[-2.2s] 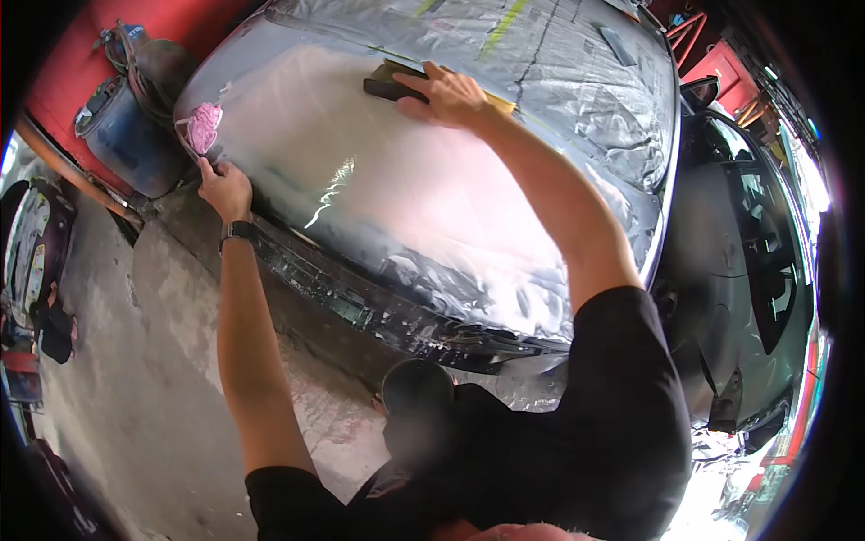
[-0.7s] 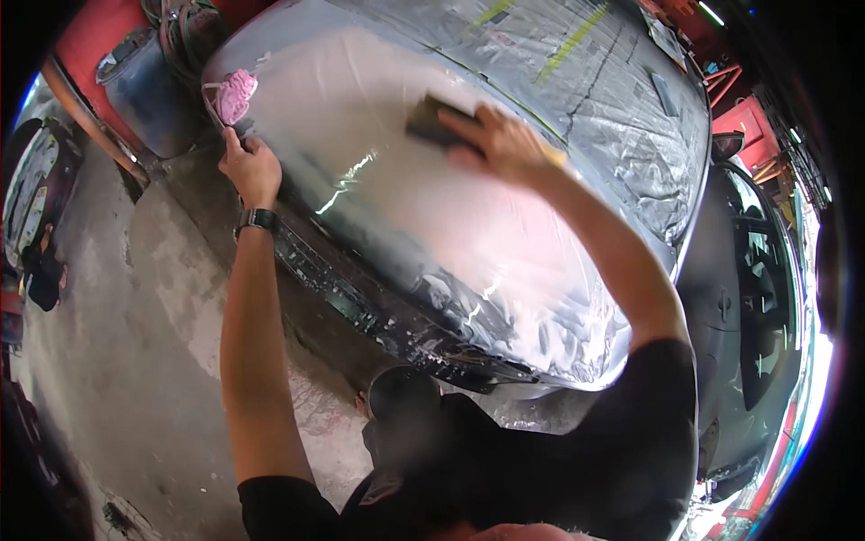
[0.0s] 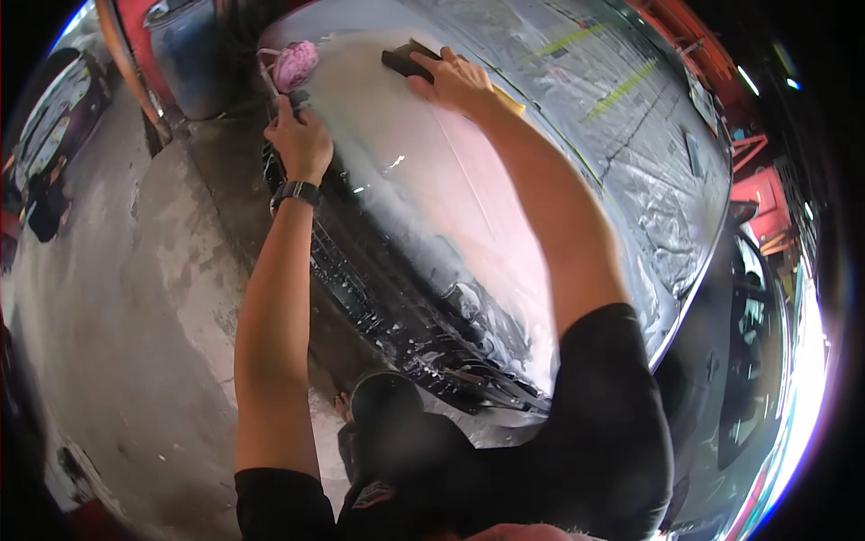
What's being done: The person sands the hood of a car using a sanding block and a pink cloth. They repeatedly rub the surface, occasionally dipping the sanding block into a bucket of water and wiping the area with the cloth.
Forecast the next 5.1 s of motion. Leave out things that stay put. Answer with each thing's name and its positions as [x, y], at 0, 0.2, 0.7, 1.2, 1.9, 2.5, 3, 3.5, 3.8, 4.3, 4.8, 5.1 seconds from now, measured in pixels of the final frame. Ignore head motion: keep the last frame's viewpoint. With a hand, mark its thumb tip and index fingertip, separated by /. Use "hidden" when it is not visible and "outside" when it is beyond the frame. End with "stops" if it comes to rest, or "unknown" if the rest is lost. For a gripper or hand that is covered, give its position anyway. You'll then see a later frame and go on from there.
black sanding block with sandpaper: [446, 78] [457, 154] [407, 94] [459, 75] [492, 135] [546, 245] [547, 224] [507, 157] [492, 145] [458, 139] [402, 110] [384, 92]
left hand: [302, 110]/[280, 94] [290, 115]/[266, 100] [303, 112]/[277, 95] [310, 109]/[286, 94] [288, 114]/[268, 100] [280, 112]/[262, 99] [270, 112]/[253, 101] [280, 114]/[263, 100] [284, 115]/[266, 102] [293, 116]/[267, 99] [288, 118]/[263, 101] [295, 114]/[270, 97]
right hand: [415, 85]/[415, 57] [429, 172]/[417, 133] [373, 101]/[371, 72] [422, 77]/[427, 51] [470, 153]/[467, 117] [519, 264]/[519, 219] [521, 237]/[522, 194] [476, 167]/[472, 131] [465, 163]/[457, 125] [430, 160]/[420, 118] [369, 124]/[367, 89] [354, 93]/[364, 69]

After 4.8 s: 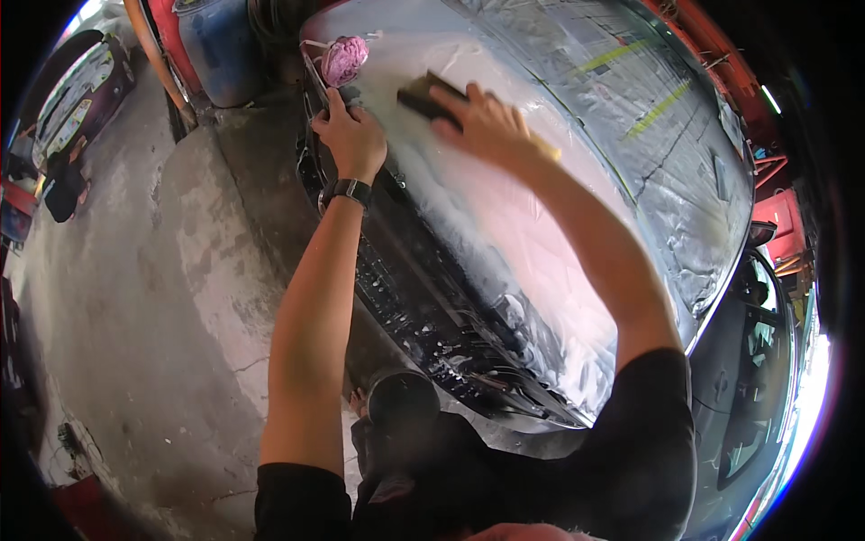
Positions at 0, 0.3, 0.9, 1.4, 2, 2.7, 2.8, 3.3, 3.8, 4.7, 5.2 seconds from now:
black sanding block with sandpaper: [472, 118] [453, 96] [461, 128] [509, 188] [555, 243] [578, 156] [575, 136] [624, 330] [673, 340] stops
left hand: [354, 109]/[328, 88] [361, 106]/[336, 86] [352, 110]/[326, 93] [352, 108]/[326, 89] [350, 104]/[327, 87] [359, 105]/[340, 83] [364, 107]/[344, 84] [386, 112]/[370, 80] [589, 322]/[596, 257] [447, 61]/[403, 40] [583, 230]/[554, 183]
right hand: [438, 127]/[438, 92] [423, 93]/[434, 71] [429, 130]/[430, 96] [477, 207]/[475, 160] [527, 265]/[532, 217] [551, 155]/[555, 124] [543, 129]/[551, 102] [603, 342]/[616, 306] [660, 340]/[677, 318] [656, 347]/[672, 322] [659, 338]/[675, 316]

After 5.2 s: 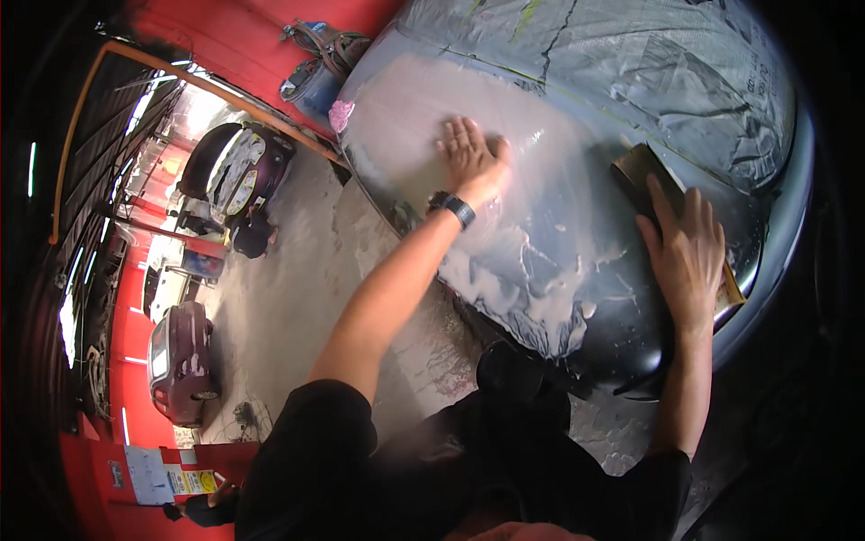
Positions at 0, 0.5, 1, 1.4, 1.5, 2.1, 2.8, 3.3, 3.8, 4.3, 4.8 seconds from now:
left hand: [501, 139]/[463, 118] [563, 216]/[518, 162] [431, 69]/[404, 67] [402, 66]/[380, 70] [404, 67]/[381, 70] [499, 126]/[461, 107] [438, 93]/[409, 86] [389, 88]/[365, 94] [466, 154]/[422, 141] [595, 306]/[555, 238] [464, 105]/[426, 92]
right hand: [651, 222]/[660, 177] [649, 222]/[658, 177] [660, 236]/[673, 194] [670, 251]/[688, 212] [669, 247]/[685, 207] [654, 222]/[659, 176] [665, 237]/[670, 190] [673, 248]/[684, 207] [656, 219]/[659, 175] [651, 215]/[657, 172] [654, 223]/[658, 176]

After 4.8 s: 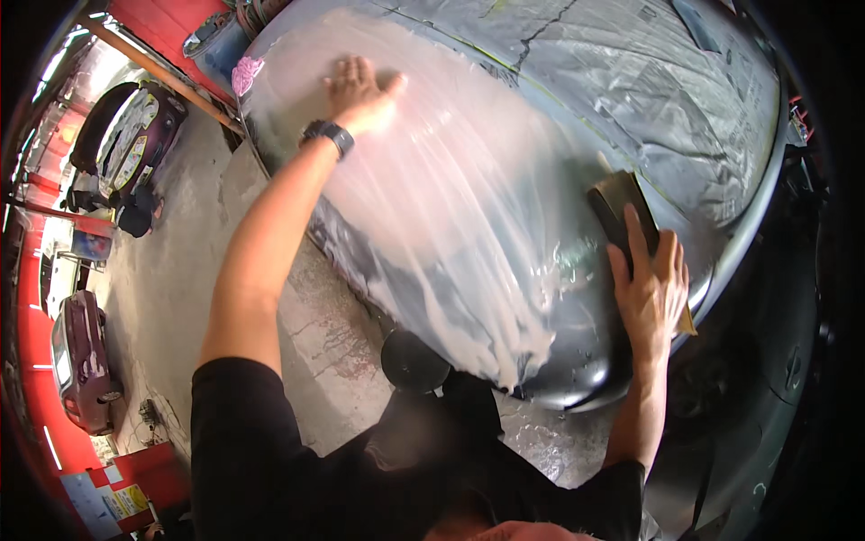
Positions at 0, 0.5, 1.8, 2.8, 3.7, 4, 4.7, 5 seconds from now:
black sanding block with sandpaper: [642, 248] [638, 246] [434, 60] [425, 58] [421, 50] [405, 164] [444, 109] [414, 90]
pink cloth: [245, 74] [245, 74] [245, 74] [245, 74] [281, 70] [331, 51] [366, 50] [284, 132]
left hand: [402, 77]/[356, 55] [396, 44]/[358, 29] [323, 181]/[319, 150] [311, 110]/[277, 86] [295, 70]/[281, 58] [345, 56]/[349, 48] [382, 57]/[384, 58] [308, 126]/[287, 119]
right hand: [616, 248]/[633, 205] [613, 256]/[631, 211] [398, 74]/[406, 46] [394, 77]/[399, 47] [392, 59]/[394, 30] [390, 178]/[378, 136] [406, 119]/[404, 97] [394, 101]/[392, 72]

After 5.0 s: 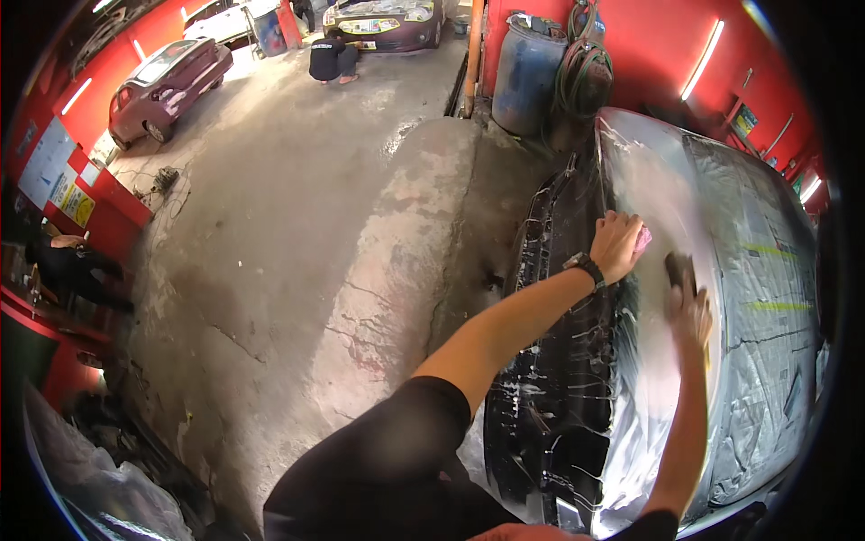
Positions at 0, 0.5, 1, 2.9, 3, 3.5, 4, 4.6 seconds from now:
black sanding block with sandpaper: [687, 300] [695, 278] [705, 269] [666, 330] [681, 290] [676, 328] [671, 348] [670, 323]
right hand: [676, 293]/[687, 274] [685, 273]/[695, 256] [695, 264]/[706, 248] [659, 313]/[670, 284] [669, 287]/[677, 259] [663, 325]/[672, 295] [662, 340]/[673, 311] [659, 320]/[669, 288]

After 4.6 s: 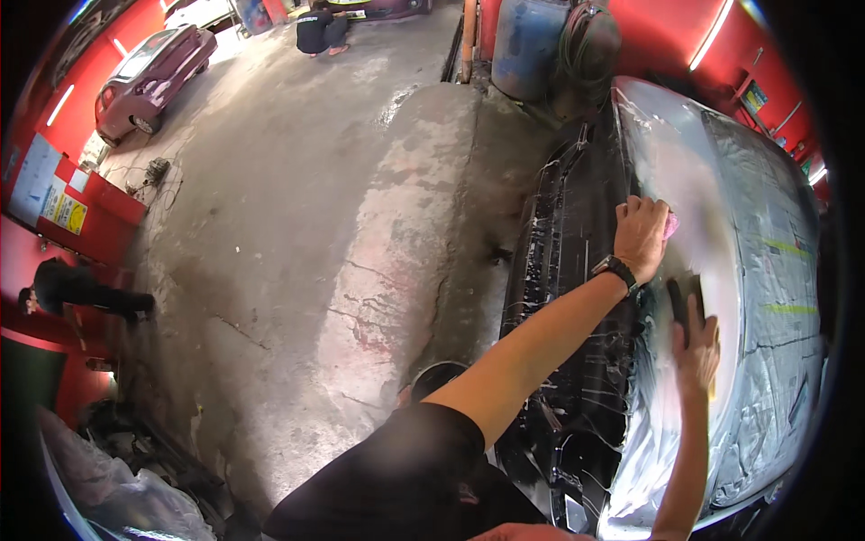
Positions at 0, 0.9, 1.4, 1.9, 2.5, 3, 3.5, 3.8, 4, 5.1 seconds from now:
black sanding block with sandpaper: [692, 329] [726, 289] [736, 291] [721, 259] [717, 236] [736, 267] [722, 327] [699, 350] [695, 365] [695, 298]
pink cloth: [668, 223] [679, 232] [672, 232] [668, 227] [666, 224] [663, 226] [650, 211] [644, 202] [645, 208] [657, 222]
left hand: [661, 234]/[663, 212] [673, 240]/[674, 224] [672, 243]/[672, 216] [669, 238]/[668, 212] [667, 237]/[666, 211] [666, 236]/[665, 209] [653, 225]/[651, 196] [648, 213]/[642, 186] [650, 221]/[645, 196] [654, 224]/[653, 213]
right hand: [681, 324]/[695, 291] [718, 282]/[730, 261] [724, 268]/[736, 258] [706, 239]/[718, 230] [702, 218]/[712, 209] [722, 249]/[733, 236] [705, 316]/[720, 294] [683, 341]/[703, 316] [673, 362]/[693, 335] [676, 298]/[691, 266]

